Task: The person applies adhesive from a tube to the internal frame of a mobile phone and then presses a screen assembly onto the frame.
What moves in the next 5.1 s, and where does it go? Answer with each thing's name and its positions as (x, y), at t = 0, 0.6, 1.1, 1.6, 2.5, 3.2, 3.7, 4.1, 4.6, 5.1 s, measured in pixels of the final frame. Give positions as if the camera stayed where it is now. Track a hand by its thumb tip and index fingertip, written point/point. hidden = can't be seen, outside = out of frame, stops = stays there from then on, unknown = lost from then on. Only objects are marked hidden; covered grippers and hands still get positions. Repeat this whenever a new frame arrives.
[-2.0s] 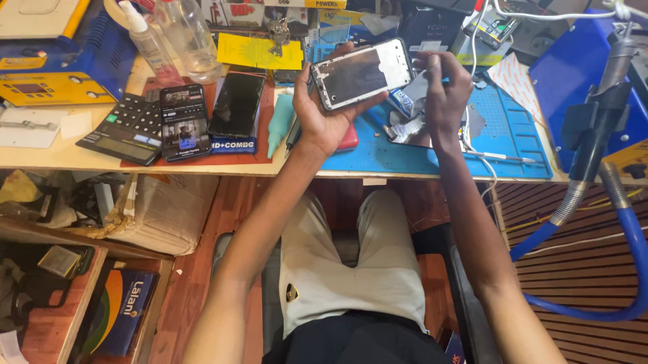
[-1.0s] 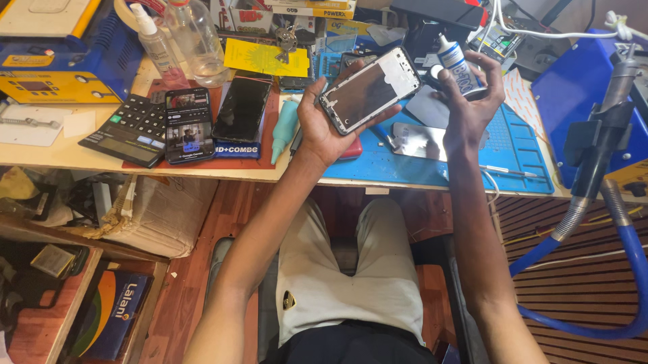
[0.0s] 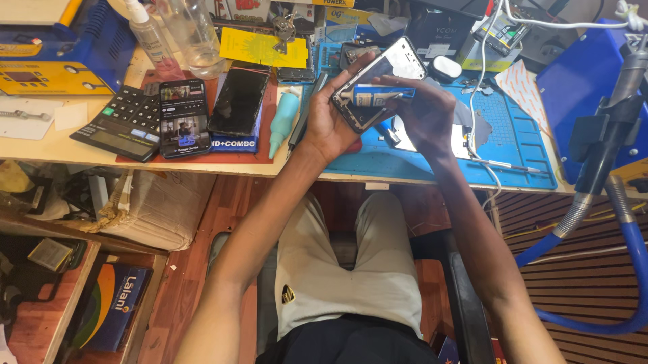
phone internal frame: (378, 84) (391, 73) (389, 75) (388, 77) (386, 80) stops
blue and white adhesive tube: (381, 98) (389, 86) (384, 91) (384, 92) (388, 91) (389, 88) (389, 88) (390, 89) (393, 87) (395, 84)
left hand: (343, 73)/(372, 52) (356, 44)/(396, 31) (346, 43)/(394, 35) (343, 44)/(392, 39) (341, 50)/(389, 44) (338, 50)/(387, 44) stops
right hand: (386, 101)/(385, 78) (395, 91)/(396, 70) (393, 92)/(389, 74) (396, 95)/(390, 77) (398, 95)/(395, 77) (400, 93)/(396, 75) (402, 95)/(398, 76) (401, 92)/(399, 76) (406, 91)/(403, 72) (404, 88)/(405, 71)

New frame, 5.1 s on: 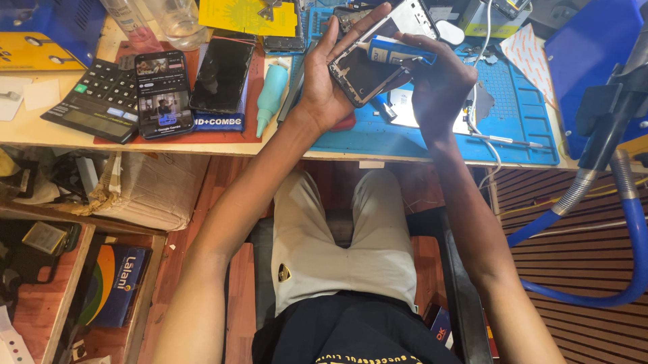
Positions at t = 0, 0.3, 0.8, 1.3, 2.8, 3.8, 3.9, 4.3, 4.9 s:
blue and white adhesive tube: (397, 53) (399, 50) (404, 47) (409, 44) (421, 39) (428, 35) (429, 35) (430, 33) (435, 31)
right hand: (407, 56)/(408, 37) (406, 54)/(413, 34) (412, 51)/(417, 32) (418, 49)/(422, 29) (431, 43)/(437, 21) (435, 42)/(443, 19) (438, 41)/(446, 19) (439, 38)/(446, 17) (444, 36)/(452, 15)

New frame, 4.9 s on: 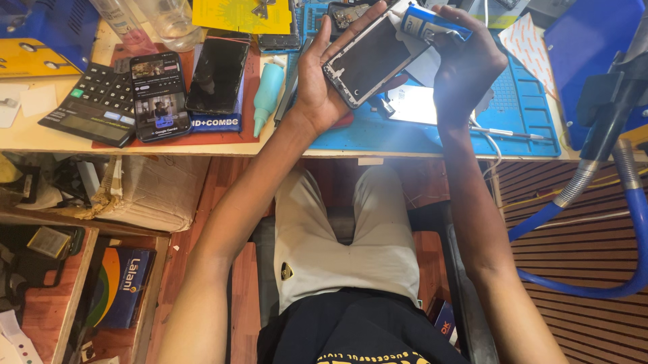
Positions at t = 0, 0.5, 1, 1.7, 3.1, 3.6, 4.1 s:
blue and white adhesive tube: (431, 25) (437, 23) (439, 23) (446, 20) stops
right hand: (440, 31)/(448, 9) (444, 28)/(455, 6) (446, 26)/(457, 7) (450, 26)/(462, 3) (456, 23)/(472, 2) stops

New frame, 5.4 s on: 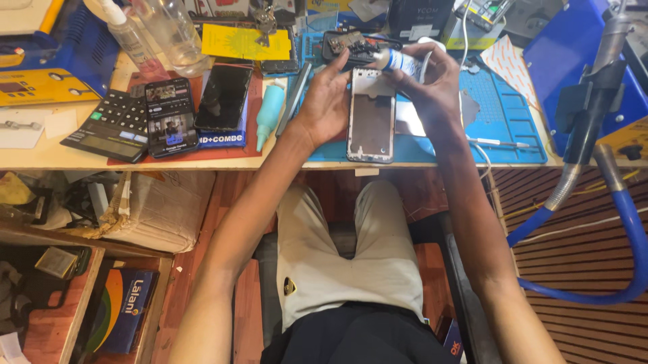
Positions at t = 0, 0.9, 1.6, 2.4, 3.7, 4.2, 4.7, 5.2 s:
blue and white adhesive tube: (403, 65) (386, 71) (368, 87) (371, 84) (369, 84) (375, 82) (378, 78) (380, 78)
left hand: (342, 52)/(379, 68) (332, 68)/(363, 61) stops
right hand: (392, 72)/(403, 55) (388, 76)/(387, 55) (372, 89)/(367, 68) (375, 88)/(371, 67) (377, 88)/(372, 66) (380, 84)/(375, 63) (382, 81)/(380, 62) (383, 82)/(381, 61)

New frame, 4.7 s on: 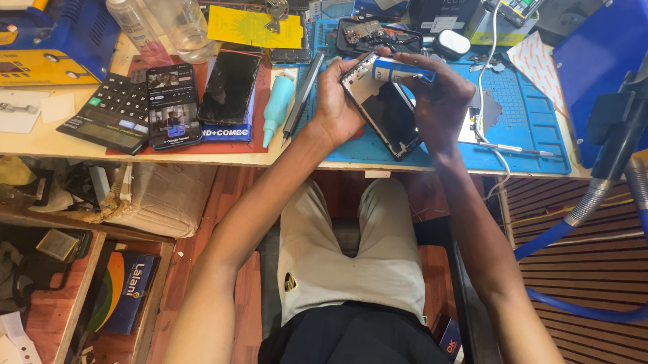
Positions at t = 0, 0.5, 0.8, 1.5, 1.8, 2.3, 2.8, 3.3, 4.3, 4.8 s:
phone internal frame: (386, 105) (386, 106) (385, 106) (385, 105) (386, 105) (386, 104) (384, 105) (383, 105) (384, 99) (409, 83)
blue and white adhesive tube: (400, 73) (402, 73) (403, 72) (407, 69) (410, 67) (411, 64) (413, 64) (413, 63) (434, 57) (493, 18)
left hand: (352, 60)/(384, 50) (352, 60)/(385, 52) (353, 59)/(384, 51) (353, 60)/(385, 49) (352, 59)/(386, 49) (354, 57)/(388, 49) (353, 59)/(388, 50) (352, 57)/(387, 49) (347, 52)/(377, 45) (353, 55)/(400, 49)
right hand: (404, 76)/(404, 55) (405, 77)/(405, 54) (405, 76)/(407, 54) (413, 74)/(414, 51) (413, 71)/(417, 49) (416, 70)/(420, 47) (417, 69)/(422, 48) (418, 69)/(422, 46) (439, 59)/(445, 39) (500, 19)/outside

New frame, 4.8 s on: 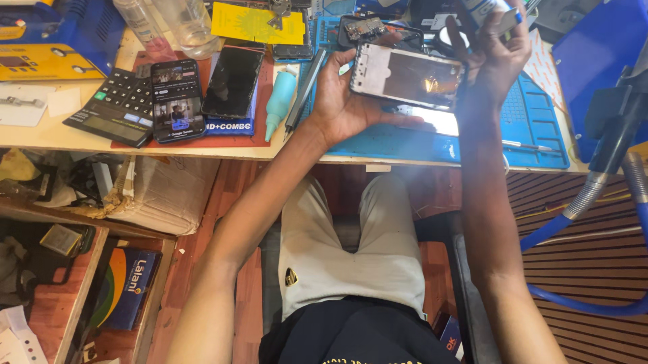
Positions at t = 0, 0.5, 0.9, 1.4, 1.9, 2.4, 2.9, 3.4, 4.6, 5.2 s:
phone internal frame: (407, 77) (395, 66) (383, 58) (386, 58) stops
blue and white adhesive tube: (489, 12) (471, 15) (393, 71) (380, 77) (386, 72) (390, 71) (393, 68) (395, 69) (409, 60) (412, 56)
left hand: (352, 49)/(398, 43) (349, 48)/(382, 31) (340, 42)/(372, 27) (347, 42)/(376, 27) (347, 43)/(376, 26) (346, 44)/(375, 30) (348, 40)/(380, 23) (344, 41)/(379, 26) stops
right hand: (496, 12)/outside (480, 24)/(485, 2) (400, 77)/(398, 56) (397, 89)/(384, 59) (401, 82)/(391, 55) (399, 79)/(395, 54) (407, 79)/(399, 53) (408, 75)/(404, 50) (414, 64)/(420, 42) (417, 61)/(425, 42)

